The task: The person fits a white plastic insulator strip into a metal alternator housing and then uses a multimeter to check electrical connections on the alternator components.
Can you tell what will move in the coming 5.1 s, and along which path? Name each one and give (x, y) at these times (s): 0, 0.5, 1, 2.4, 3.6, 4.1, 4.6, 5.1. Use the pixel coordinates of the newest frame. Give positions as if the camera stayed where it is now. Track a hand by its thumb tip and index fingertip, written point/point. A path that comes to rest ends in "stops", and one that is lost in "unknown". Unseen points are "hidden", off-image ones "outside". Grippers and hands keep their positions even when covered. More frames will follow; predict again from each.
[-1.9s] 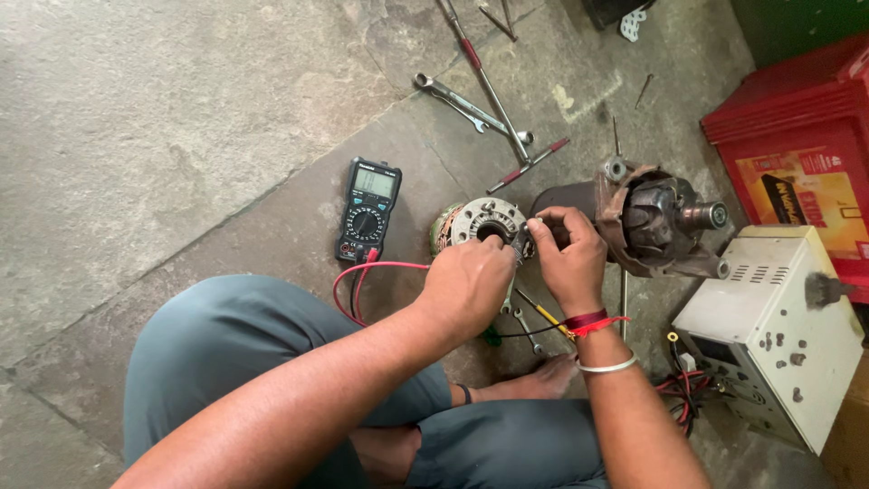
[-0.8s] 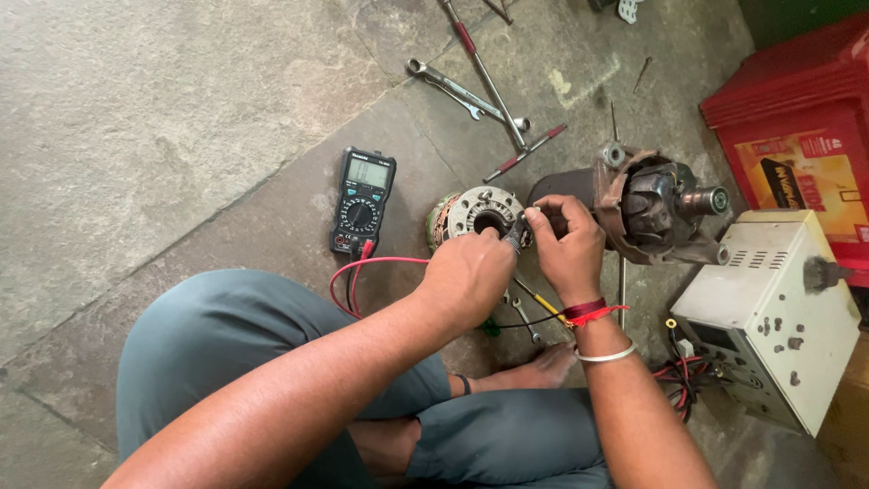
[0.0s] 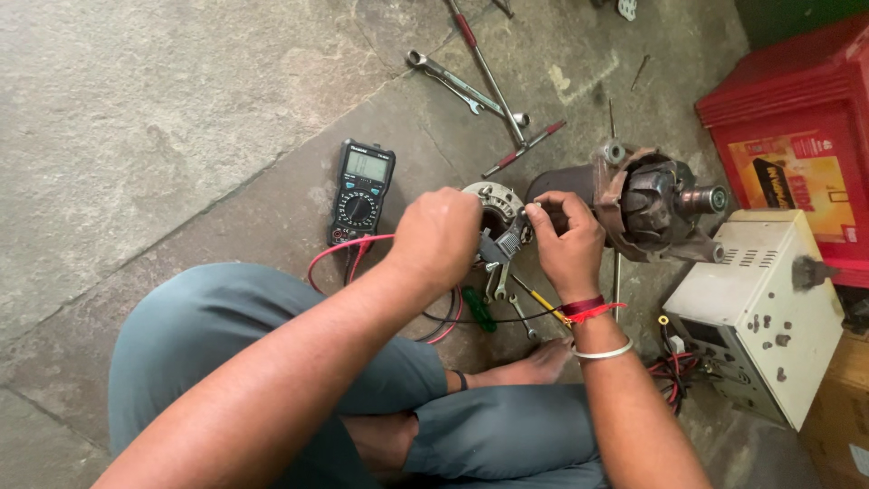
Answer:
red multimeter probe with lead: (441, 224) (446, 221) (456, 226) (429, 203) (522, 208) (545, 215) (582, 210) (560, 217)
black multimeter probe with lead: (550, 216) (552, 216) (551, 215) (552, 214) (552, 209) (549, 221) (504, 220) (476, 234)
left hand: (460, 226)/(461, 229) (469, 229)/(467, 231) (484, 247)/(484, 240) (449, 215)/(448, 214) (540, 202)/(541, 199) (545, 204)/(560, 195) (508, 212)/(521, 211) (490, 259)/(492, 247)
right hand: (532, 206)/(541, 202) (533, 206)/(540, 203) (532, 206)/(541, 201) (533, 204)/(541, 200) (553, 220)/(552, 198) (536, 235)/(533, 218) (586, 221)/(577, 193) (539, 209)/(546, 194)

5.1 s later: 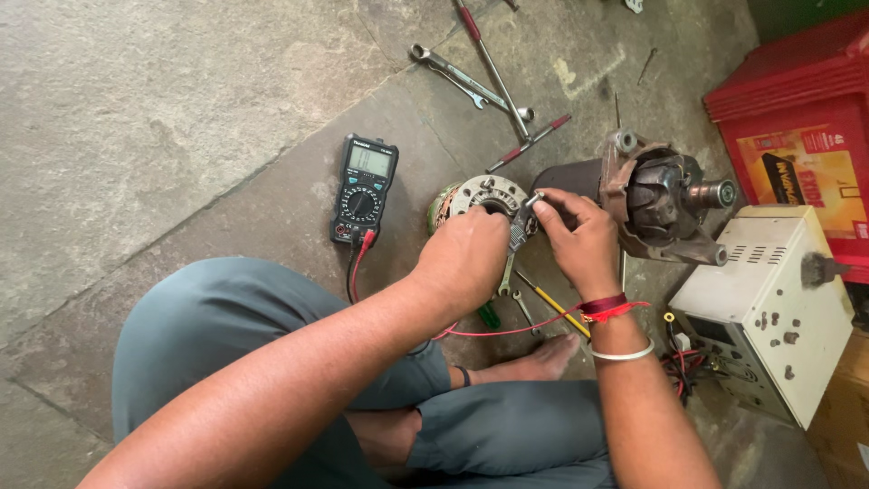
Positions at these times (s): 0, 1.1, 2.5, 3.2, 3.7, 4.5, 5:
black multimeter probe with lead: (475, 231) (478, 238) (450, 199) (433, 203) (442, 188) (459, 201) (463, 198)
left hand: (489, 256)/(491, 245) (491, 256)/(491, 255) (479, 207)/(468, 204) (442, 224)/(434, 216) (452, 196)/(464, 187) (479, 212)/(478, 214) (480, 220)/(478, 218)
right hand: (539, 206)/(545, 190) (538, 203)/(544, 195) (542, 204)/(546, 194) (545, 210)/(545, 195) (544, 209)/(545, 195) (564, 227)/(560, 202) (553, 216)/(544, 194)

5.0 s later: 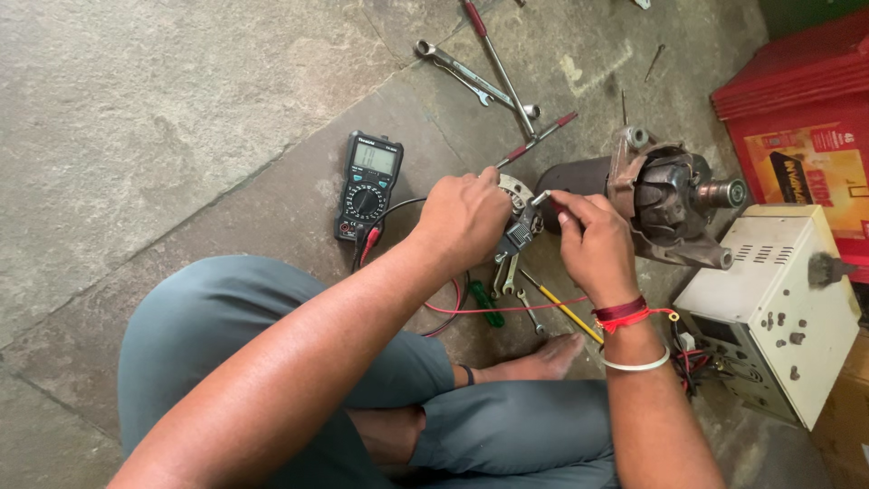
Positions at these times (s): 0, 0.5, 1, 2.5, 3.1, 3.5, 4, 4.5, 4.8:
black multimeter probe with lead: (472, 194) (472, 193) (470, 192) (468, 191) (466, 196) (436, 244) (463, 249) stops
left hand: (489, 217)/(487, 215) (492, 214)/(490, 216) (497, 251)/(496, 227) (489, 224)/(490, 222) (486, 216)/(498, 210) (442, 258)/(440, 249) (462, 254)/(458, 239) (464, 254)/(462, 241) (465, 255)/(464, 242)
right hand: (563, 215)/(554, 192) (561, 214)/(554, 193) (552, 211)/(555, 192) (546, 200)/(554, 194) stops

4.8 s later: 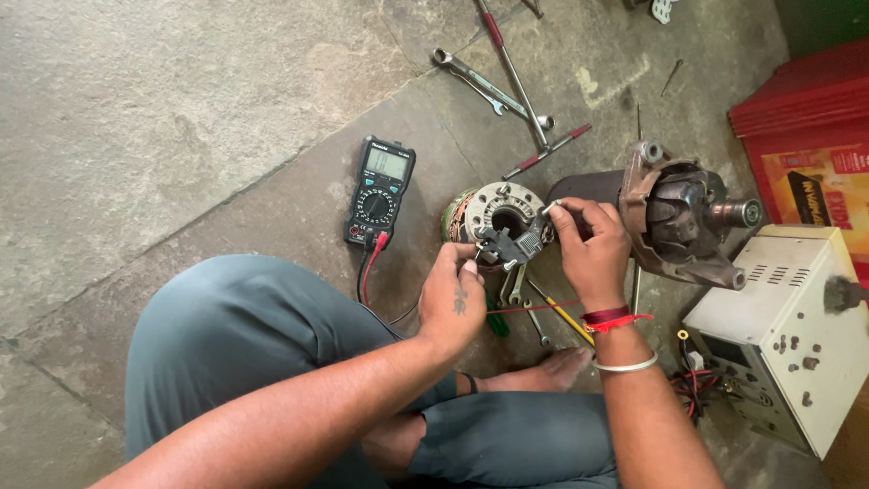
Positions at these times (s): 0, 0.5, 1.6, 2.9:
red multimeter probe with lead: (572, 217) (573, 218) (579, 229) (447, 225)
black multimeter probe with lead: (471, 261) (472, 258) (514, 260) (570, 224)
left hand: (469, 263)/(469, 251) (471, 263)/(472, 251) (516, 269)/(523, 256) (459, 239)/(450, 232)
right hand: (555, 210)/(565, 202) (556, 209)/(566, 202) (578, 241)/(575, 222) (561, 227)/(561, 198)

